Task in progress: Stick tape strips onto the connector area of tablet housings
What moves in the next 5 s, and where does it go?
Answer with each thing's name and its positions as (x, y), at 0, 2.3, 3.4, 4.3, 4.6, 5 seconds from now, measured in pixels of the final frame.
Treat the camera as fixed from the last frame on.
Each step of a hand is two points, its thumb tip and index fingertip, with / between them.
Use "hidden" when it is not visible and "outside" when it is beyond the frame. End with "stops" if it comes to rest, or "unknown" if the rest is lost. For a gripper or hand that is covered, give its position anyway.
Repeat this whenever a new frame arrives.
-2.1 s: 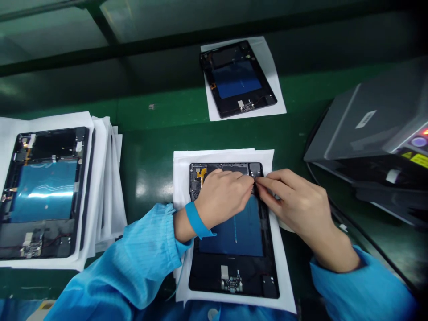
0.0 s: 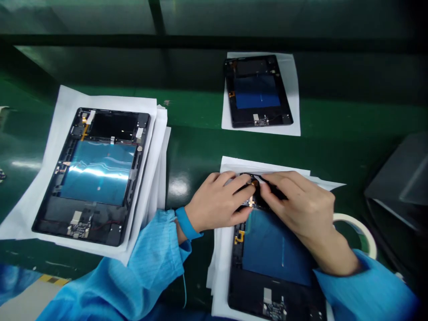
black tablet housing on white sheet: (257, 91) (269, 244) (282, 248) stops
small white tape strip: outside outside outside (352, 216) (360, 222) (359, 223)
left hand: (250, 207)/(253, 188) (257, 186)/(246, 167) (236, 181)/(236, 170) (309, 210)/(299, 212) (308, 204)/(299, 210) (305, 197)/(296, 201)
right hand: (264, 184)/(263, 178) outside outside (349, 216)/(337, 206) (355, 222)/(342, 209) (355, 223)/(342, 211)

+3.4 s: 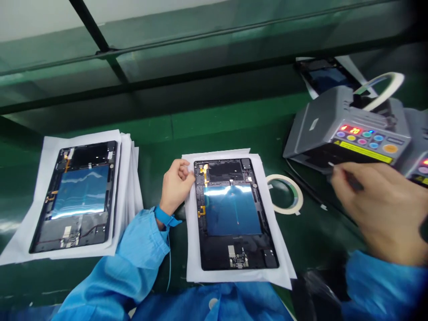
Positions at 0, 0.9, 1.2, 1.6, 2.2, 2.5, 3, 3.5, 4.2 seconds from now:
small white tape strip: (332, 165) (265, 168) (275, 170) (277, 171) (273, 173) (271, 172) (270, 173) stops
left hand: (192, 175)/(190, 168) (245, 182)/(239, 185) (243, 178)/(239, 183) (239, 173)/(236, 179) (243, 175)/(240, 180) (248, 178)/(245, 182) (251, 178)/(244, 179) (243, 177)/(240, 182) (252, 178)/(248, 181)
right hand: (331, 170)/(333, 173) (262, 176)/(254, 172) (266, 179)/(258, 174) (265, 180)/(258, 175) (264, 180)/(258, 175) (261, 180)/(256, 175) (262, 180)/(255, 175) (261, 180)/(255, 176) (259, 181)/(250, 173)

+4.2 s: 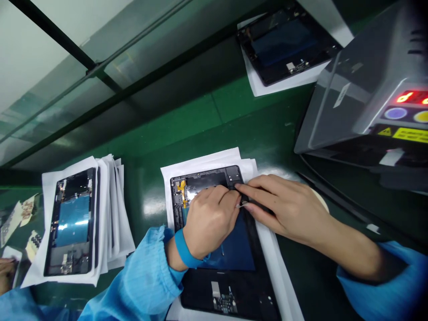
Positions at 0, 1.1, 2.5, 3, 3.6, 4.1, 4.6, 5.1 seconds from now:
small white tape strip: (243, 205) (236, 212) (234, 185) (236, 190) (238, 187) (238, 187) hidden hidden
small white tape strip: hidden hidden hidden hidden outside (286, 248) (182, 185) (182, 186)
left hand: (237, 198)/(237, 199) (230, 191)/(231, 195) (231, 192)/(231, 197) (230, 190)/(231, 194) (169, 197)/(173, 200) (180, 203)/(181, 189) (184, 205)/(189, 192) (183, 205)/(189, 194)
right hand: (247, 201)/(238, 188) (242, 208)/(238, 192) (241, 189)/(238, 187) (239, 205)/(234, 188) outside (287, 249)/(268, 244) (190, 187)/(187, 185) (192, 188)/(189, 186)

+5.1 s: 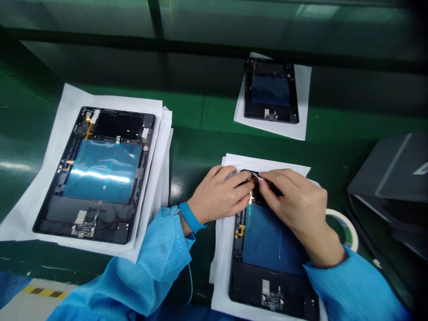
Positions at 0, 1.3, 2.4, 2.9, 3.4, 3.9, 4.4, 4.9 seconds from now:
black tablet housing on white sheet: (271, 90) (271, 90) (234, 91) (247, 142) (267, 218) (266, 226) (271, 235) (282, 246)
small white tape strip: (257, 175) (254, 177) (249, 180) hidden hidden hidden hidden hidden
small white tape strip: hidden hidden hidden outside outside outside outside (389, 267)
left hand: (249, 194)/(252, 185) (248, 193)/(255, 180) (244, 196)/(247, 189) (224, 164)/(228, 155) (237, 164)/(261, 158) (241, 171)/(247, 161) (242, 168)/(245, 159) (255, 199)/(256, 183)
right hand: (262, 181)/(261, 177) (266, 192)/(254, 183) (247, 120)/(245, 121) unknown

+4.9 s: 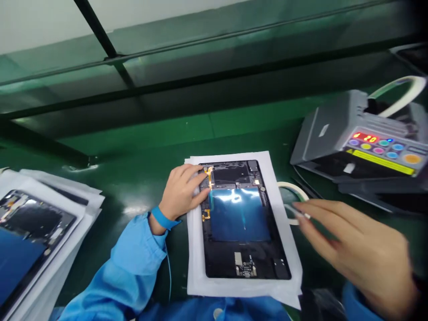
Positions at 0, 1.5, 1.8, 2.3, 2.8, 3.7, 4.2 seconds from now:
small white tape strip: (298, 212) (213, 170) (212, 171) hidden hidden (211, 168) (211, 168)
small white tape strip: (349, 168) (349, 168) (349, 168) (349, 168) (350, 163) (261, 188) (260, 195)
left hand: (207, 188)/(207, 177) (206, 190)/(209, 178) (206, 191)/(209, 178) (205, 187)/(208, 175) (203, 181)/(209, 170) (257, 178)/(248, 183) (257, 177)/(251, 183)
right hand: (284, 213)/(280, 205) (215, 172)/(213, 169) (213, 172)/(212, 170) (214, 176)/(211, 173) (344, 176)/(354, 163) (266, 188)/(260, 177) (264, 191)/(259, 179)

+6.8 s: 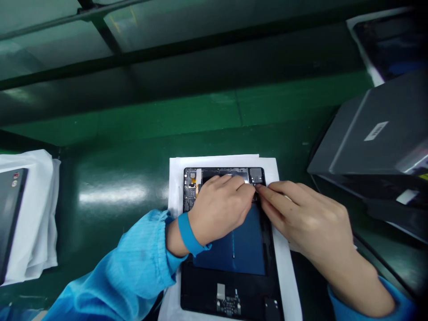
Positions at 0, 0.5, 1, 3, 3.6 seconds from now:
black tablet housing on white sheet: (230, 243) (230, 243) (230, 243) hidden (95, 241)
left hand: (253, 194)/(245, 200) (251, 193)/(243, 197) (163, 247)/(164, 217) unknown
right hand: (264, 195)/(259, 189) (263, 200)/(257, 189) (270, 233)/(285, 207) unknown

